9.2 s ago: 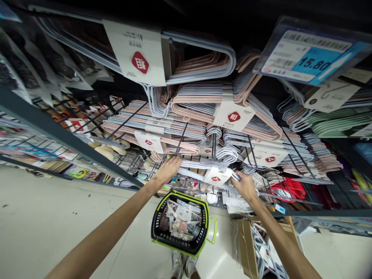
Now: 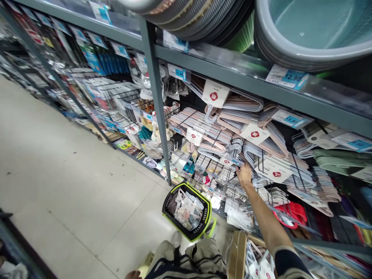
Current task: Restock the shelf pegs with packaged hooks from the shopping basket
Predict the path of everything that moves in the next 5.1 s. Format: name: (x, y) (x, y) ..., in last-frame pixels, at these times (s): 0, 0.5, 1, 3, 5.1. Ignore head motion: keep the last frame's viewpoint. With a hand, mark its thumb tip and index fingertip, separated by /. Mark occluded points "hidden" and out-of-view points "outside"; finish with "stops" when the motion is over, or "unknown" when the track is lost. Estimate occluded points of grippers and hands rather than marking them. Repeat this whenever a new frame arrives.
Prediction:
white clothes hanger bundle with paper label: (228, 161) (226, 165) (225, 177) (226, 167) (181, 241)
right hand: (238, 167)/(241, 163) (238, 170)/(239, 167) (240, 181)/(239, 176) (236, 172)/(238, 172) (187, 267)/(190, 254)

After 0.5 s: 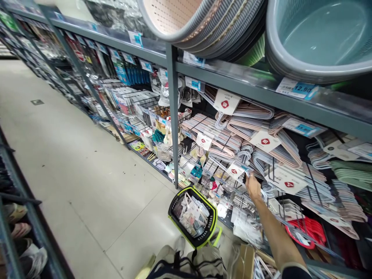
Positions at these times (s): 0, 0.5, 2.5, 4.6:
white clothes hanger bundle with paper label: (235, 171) (234, 183) (235, 174) (188, 242)
right hand: (247, 177)/(248, 174) (249, 188)/(248, 183) (245, 179)/(247, 179) (193, 270)/(196, 257)

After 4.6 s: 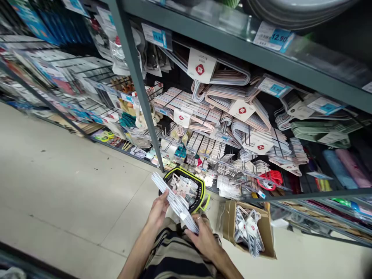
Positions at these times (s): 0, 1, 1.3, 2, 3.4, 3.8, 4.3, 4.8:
white clothes hanger bundle with paper label: (181, 211) (175, 199) (176, 197) (176, 199) (172, 187) (177, 190) (177, 194) (177, 196)
left hand: (170, 192)/(174, 192) (152, 185)/(153, 191) (151, 182)/(151, 191) (156, 185)/(148, 195) (147, 179)/(143, 186) (145, 173)/(148, 180) (142, 177)/(144, 185) (146, 179)/(145, 188)
right hand: (189, 229)/(190, 220) (197, 221)/(199, 221) (200, 218)/(200, 217) (198, 218)/(198, 210) (234, 188)/(229, 198) (239, 189)/(234, 204) (243, 192)/(234, 201) (244, 196)/(234, 205)

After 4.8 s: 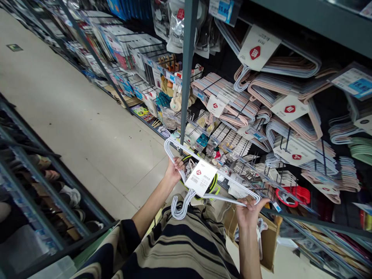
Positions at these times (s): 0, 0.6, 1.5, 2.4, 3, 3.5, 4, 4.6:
white clothes hanger bundle with paper label: (201, 177) (199, 180) (197, 185) (197, 184) (196, 186) (206, 198) (225, 202) (243, 175)
left hand: (176, 154)/(174, 162) (179, 162)/(173, 167) (178, 168)/(170, 172) (179, 169)/(172, 173) (176, 173)/(170, 178) (180, 181)/(186, 178) (207, 185)/(211, 182) (226, 159)/(226, 159)
right hand: (271, 200)/(255, 206) (263, 195)/(253, 205) (261, 195)/(250, 205) (254, 197)/(247, 206) (249, 190)/(241, 197) (238, 199)/(236, 199) (236, 213)/(241, 208) (252, 181)/(250, 182)

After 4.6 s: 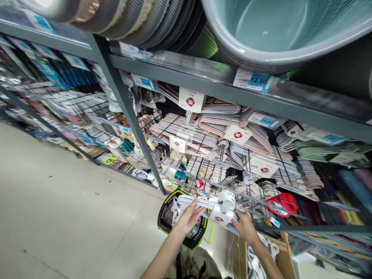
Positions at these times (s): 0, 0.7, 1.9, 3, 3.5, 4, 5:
white clothes hanger bundle with paper label: (220, 212) (227, 183) (217, 216) (205, 233) (203, 235) (200, 236) (163, 242)
white clothes hanger bundle with paper label: hidden hidden (221, 155) (217, 159) (216, 180) (218, 175) (214, 227)
left hand: (198, 200)/(199, 198) (211, 170)/(210, 169) unknown
right hand: (231, 217)/(230, 217) (235, 182)/(235, 186) (234, 218)/(228, 215) (226, 168)/(226, 164) (229, 181)/(226, 177) (230, 179)/(228, 176) (226, 237)/(226, 232)

